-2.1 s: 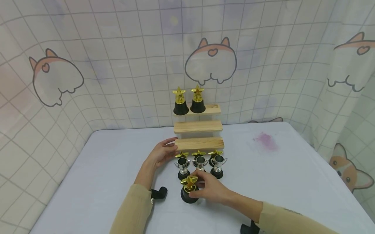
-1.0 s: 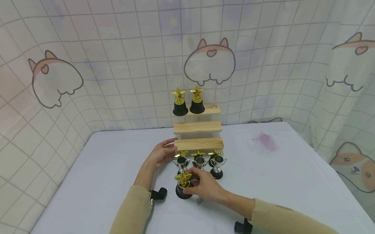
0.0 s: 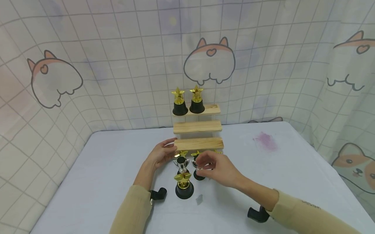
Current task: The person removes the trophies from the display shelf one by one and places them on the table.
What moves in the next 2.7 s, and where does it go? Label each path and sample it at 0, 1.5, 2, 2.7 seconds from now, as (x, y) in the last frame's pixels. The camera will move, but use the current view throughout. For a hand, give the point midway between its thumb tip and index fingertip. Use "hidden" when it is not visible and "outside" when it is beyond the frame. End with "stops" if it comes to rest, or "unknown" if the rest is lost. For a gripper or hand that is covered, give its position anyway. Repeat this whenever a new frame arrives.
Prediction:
right hand: (196, 165) (201, 107) (198, 101) (195, 100)

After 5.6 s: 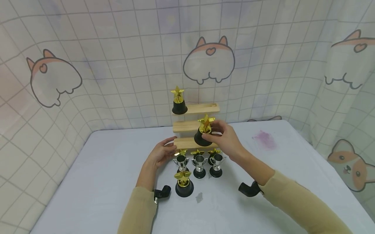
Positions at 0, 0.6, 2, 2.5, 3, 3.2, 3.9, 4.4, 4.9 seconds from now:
gold star trophy with black base: (204, 131) (208, 143) (211, 168) (208, 178) (205, 183) stops
right hand: (204, 129) (208, 140) (209, 164) (206, 173) (205, 178) (203, 179) (201, 179) (207, 175) (214, 173)

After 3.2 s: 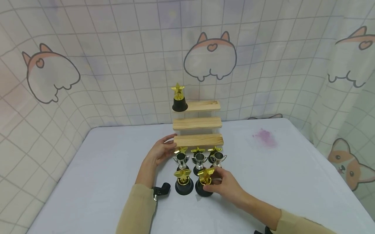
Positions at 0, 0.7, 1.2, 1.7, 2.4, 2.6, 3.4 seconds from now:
right hand: (203, 177) (201, 177) (207, 173) (215, 171) (215, 153) (214, 146) (207, 125)

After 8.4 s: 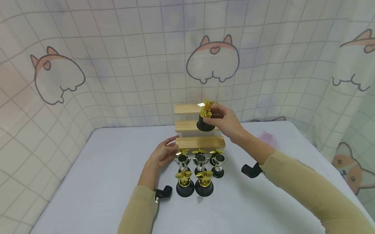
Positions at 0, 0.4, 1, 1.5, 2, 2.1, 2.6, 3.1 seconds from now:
gold star trophy with black base: (206, 117) (212, 124) (223, 138) (232, 153) (237, 161) (237, 163) (234, 173) (229, 179)
right hand: (204, 115) (211, 123) (221, 136) (230, 150) (235, 156) (235, 158) (230, 167) (226, 173)

